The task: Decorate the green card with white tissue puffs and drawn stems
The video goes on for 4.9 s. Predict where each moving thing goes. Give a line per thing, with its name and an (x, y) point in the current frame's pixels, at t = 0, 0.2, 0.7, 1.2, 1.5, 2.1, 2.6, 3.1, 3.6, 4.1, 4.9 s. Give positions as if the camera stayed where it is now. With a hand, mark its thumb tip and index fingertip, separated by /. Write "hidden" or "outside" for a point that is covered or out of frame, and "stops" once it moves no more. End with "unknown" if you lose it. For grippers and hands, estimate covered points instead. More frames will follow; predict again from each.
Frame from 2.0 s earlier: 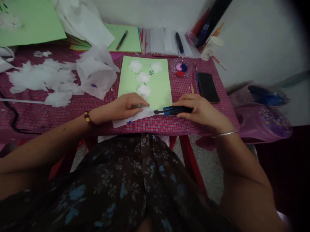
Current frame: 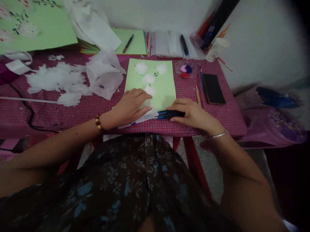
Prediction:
blue and black utility knife: (168, 114) (167, 115) (171, 122) (173, 124) (172, 120) (170, 118) (164, 116) (160, 118) (160, 119) (161, 125) (162, 125)
white tissue strip with purple spots: (140, 117) (139, 118) (139, 118) (137, 116) (139, 114) (139, 114) (138, 114) (138, 115) (140, 117) (140, 118) (134, 114)
left hand: (150, 108)/(151, 98) (153, 111)/(157, 98) (152, 110)/(157, 97) (143, 96)/(147, 91) (135, 110)/(139, 106) (142, 114)/(139, 116) (140, 114)/(139, 116) (141, 110)/(141, 111) (143, 115)/(152, 108) (144, 116)/(152, 110) (124, 109)/(126, 111)
right hand: (170, 118)/(165, 112) (170, 119)/(165, 112) (174, 127)/(169, 118) (177, 129)/(173, 119) (175, 125)/(172, 117) (174, 123)/(170, 115) (167, 120)/(162, 112) (162, 122)/(157, 114) (161, 123)/(156, 115) (166, 130)/(160, 120) (165, 130)/(161, 121)

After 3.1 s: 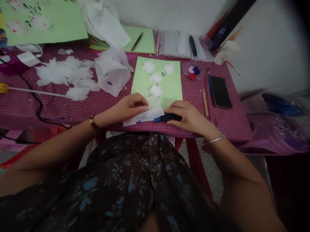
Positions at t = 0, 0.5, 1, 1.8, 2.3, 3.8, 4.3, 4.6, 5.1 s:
blue and black utility knife: (166, 117) (166, 118) (167, 124) (168, 124) (167, 122) (172, 117) (168, 117) stops
left hand: (147, 109)/(147, 109) (149, 114)/(158, 107) (150, 115)/(158, 109) (132, 107)/(133, 108) (145, 113)/(151, 104) (144, 109)/(151, 104) (145, 109)/(151, 104) (138, 98)/(142, 99) (131, 114)/(124, 119)
right hand: (168, 121)/(163, 114) (167, 123)/(162, 115) (171, 130)/(166, 120) (171, 129)/(167, 120) (168, 126)/(165, 117) (172, 122)/(168, 114) (166, 123)/(162, 113) stops

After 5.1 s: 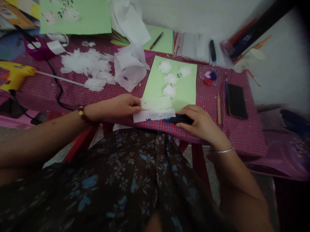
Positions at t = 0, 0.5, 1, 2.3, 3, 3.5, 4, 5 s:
blue and black utility knife: (177, 119) (177, 119) (177, 119) (176, 119) (174, 117) (175, 117) (174, 120) (167, 125)
left hand: (143, 110)/(135, 115) (140, 115)/(137, 116) (141, 115)/(134, 119) (145, 105)/(141, 105) (147, 102)/(144, 103) (147, 101)/(145, 102) (143, 99)/(145, 98) (155, 111)/(164, 102)
right hand: (177, 123)/(175, 116) (176, 123)/(175, 116) (177, 123)/(175, 116) (176, 124)/(175, 116) (171, 121)/(171, 114) (172, 122)/(171, 115) (170, 124)/(176, 118) (169, 130)/(173, 124)

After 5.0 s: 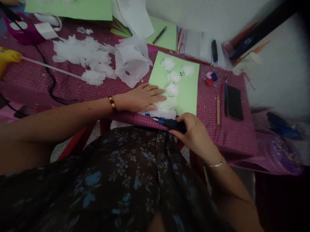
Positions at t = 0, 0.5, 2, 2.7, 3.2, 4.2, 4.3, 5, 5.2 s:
blue and black utility knife: (170, 124) (171, 123) (165, 119) (158, 126) (173, 124) (183, 117) (185, 117) (185, 116) (188, 115)
left hand: (157, 109)/(166, 100) (157, 107)/(166, 99) (155, 100)/(162, 95) (156, 99)/(161, 95) (154, 93)/(158, 88) (153, 115)/(145, 115) (154, 102)/(146, 102) (123, 37)/(120, 33) (126, 32)/(122, 32)
right hand: (171, 129)/(175, 123) (171, 129)/(176, 122) (165, 123)/(168, 116) (160, 132)/(163, 127) (176, 133)/(183, 122) (186, 125)/(189, 119) (186, 124)/(189, 119) (186, 124)/(190, 119) (190, 123)/(194, 118)

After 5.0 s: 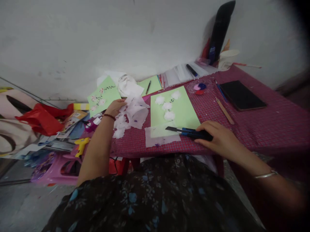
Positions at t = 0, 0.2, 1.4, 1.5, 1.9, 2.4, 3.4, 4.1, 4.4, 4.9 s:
blue and black utility knife: (189, 133) (191, 131) (220, 123) stops
white tissue strip with purple spots: (161, 136) (161, 136) (160, 134) (160, 135) (160, 139) (161, 141) (161, 141) (162, 141) (162, 141) (169, 128)
left hand: (128, 105)/(127, 104) (129, 101)/(128, 103) (151, 145)/(153, 145) unknown
right hand: (195, 139)/(196, 134) (197, 138)/(198, 131) (177, 136)/(173, 136) (176, 137)/(175, 138) (176, 148)/(168, 135) (178, 141)/(180, 144) (177, 138)/(185, 142) (179, 139)/(184, 142) (179, 139)/(174, 130) (185, 128)/(185, 126)

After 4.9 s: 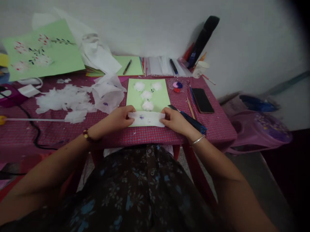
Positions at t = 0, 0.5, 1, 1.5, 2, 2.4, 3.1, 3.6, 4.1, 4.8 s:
blue and black utility knife: (188, 119) (188, 119) (188, 119) (188, 119) (184, 117) (182, 115) (173, 119) (176, 122) (178, 123) (179, 132)
white tissue strip with purple spots: (146, 119) (145, 118) (144, 118) (143, 118) (154, 116) (156, 117) (160, 119) (157, 118) (157, 122) (157, 123)
left hand: (132, 120)/(134, 118) (133, 121)/(135, 120) (133, 117)/(134, 111) (133, 144)/(137, 130) (151, 116)/(151, 114) (154, 120)/(149, 119) (154, 119)/(150, 121) (154, 119)/(152, 117) (157, 131)/(163, 119) (157, 133)/(162, 120)
right hand: (161, 120)/(162, 119) (144, 142)/(141, 123) (153, 141)/(152, 123) (152, 141)/(151, 124) (188, 124)/(189, 115) (189, 123)/(186, 112) (182, 124)/(176, 115) (184, 125)/(177, 118) (185, 126)/(178, 120) (184, 138)/(179, 128)

